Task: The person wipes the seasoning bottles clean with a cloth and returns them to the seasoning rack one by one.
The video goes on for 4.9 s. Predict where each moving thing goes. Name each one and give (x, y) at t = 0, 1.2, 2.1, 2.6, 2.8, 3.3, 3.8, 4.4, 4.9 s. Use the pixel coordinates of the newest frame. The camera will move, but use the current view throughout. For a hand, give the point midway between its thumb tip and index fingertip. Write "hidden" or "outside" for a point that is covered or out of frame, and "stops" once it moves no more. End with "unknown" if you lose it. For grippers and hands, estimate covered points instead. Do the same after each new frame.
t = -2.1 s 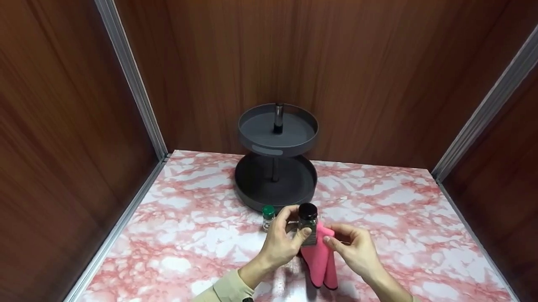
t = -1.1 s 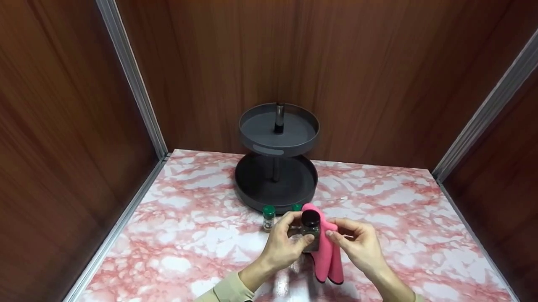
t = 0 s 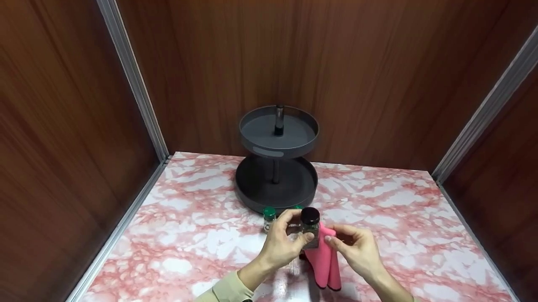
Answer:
black-capped herb jar: (310, 228) (308, 228) (300, 221) (303, 214) (305, 215) (301, 212) (303, 214) stops
pink cloth with black trim: (324, 256) (325, 253) (324, 250) (319, 248) (314, 252) (314, 249) (310, 251) (313, 252) (314, 248)
left hand: (316, 220) (316, 221) (305, 212) (306, 204) (306, 204) (302, 203) (304, 203) stops

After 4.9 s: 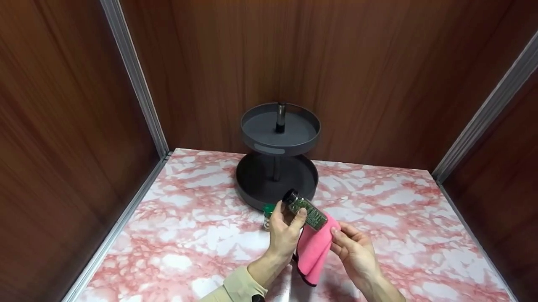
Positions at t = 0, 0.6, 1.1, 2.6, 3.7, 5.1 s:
black-capped herb jar: (306, 211) (306, 210) (302, 209) (293, 209) (264, 207) (255, 205)
pink cloth with black trim: (314, 246) (312, 250) (314, 249) (317, 245) (328, 248) (347, 247)
left hand: (307, 200) (308, 200) (305, 200) (294, 200) (269, 198) (259, 196)
right hand: (334, 222) (329, 223) (332, 222) (334, 222) (343, 224) (374, 225)

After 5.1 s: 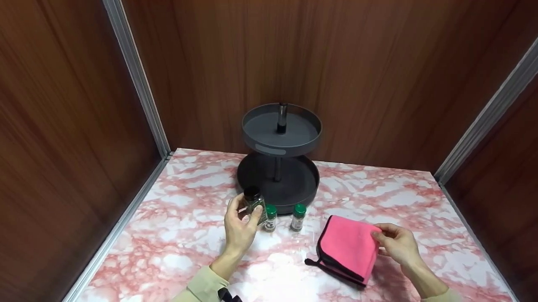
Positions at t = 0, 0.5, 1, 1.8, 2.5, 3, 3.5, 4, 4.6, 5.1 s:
black-capped herb jar: (256, 206) (252, 204) (251, 200) (255, 187) (261, 147) (271, 122) (279, 119) (280, 121) stops
left hand: (260, 197) (257, 194) (256, 191) (260, 179) (266, 138) (276, 114) (285, 111) (284, 113) (285, 118) (284, 119)
right hand: (375, 226) (382, 234) (384, 229) (357, 212) (320, 171) (303, 147) (296, 141) stops

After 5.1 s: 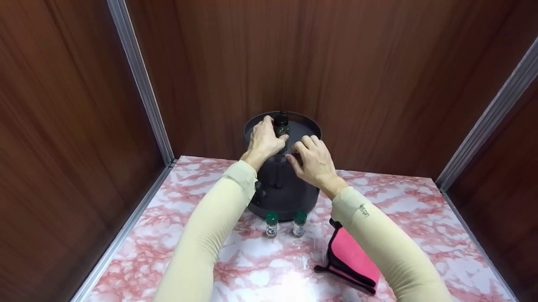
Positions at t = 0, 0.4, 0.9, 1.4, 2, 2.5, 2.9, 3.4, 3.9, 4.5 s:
left hand: (285, 126) (283, 126) (276, 127) (270, 138) (264, 172) (264, 195) (268, 214) (274, 223) (278, 223) (277, 219)
right hand: (295, 151) (295, 152) (306, 152) (325, 165) (341, 188) (355, 206) (366, 224) (374, 239) (377, 245) (375, 244)

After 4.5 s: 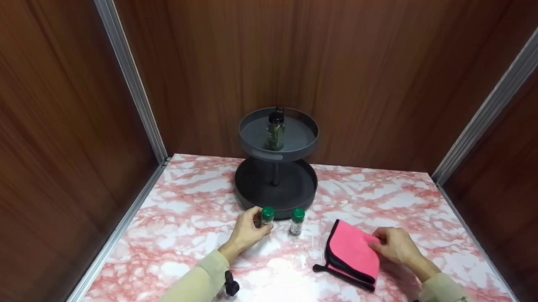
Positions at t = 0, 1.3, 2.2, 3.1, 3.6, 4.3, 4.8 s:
pink cloth with black trim: (352, 253) (352, 242) (348, 226) (346, 235) (346, 237) (345, 239) (345, 242)
small green-capped seasoning bottle: (266, 220) (275, 216) (311, 220) (325, 227) stops
left hand: (274, 218) (282, 215) (318, 220) (330, 229) (331, 231) (328, 227) (329, 233)
right hand: (373, 241) (370, 221) (365, 208) (352, 215) (352, 213) (346, 220) (348, 218)

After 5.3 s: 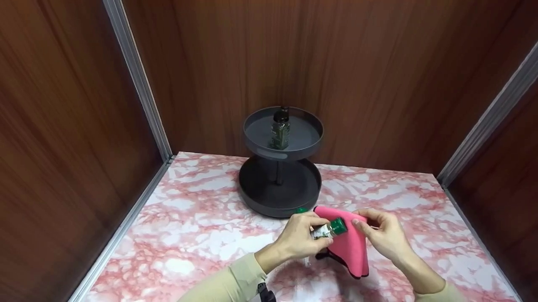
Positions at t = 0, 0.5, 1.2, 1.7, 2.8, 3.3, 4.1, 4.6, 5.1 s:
small green-capped seasoning bottle: (330, 229) (326, 224) (338, 220) (335, 211) (335, 217) (334, 211) (336, 216) (333, 216) (331, 215)
left hand: (335, 231) (336, 223) (349, 218) (345, 208) (345, 213) (345, 208) (347, 212) (344, 212) (341, 212)
right hand: (356, 215) (362, 210) (360, 209) (353, 219) (356, 208) (351, 221) (357, 209) (351, 215) (351, 225)

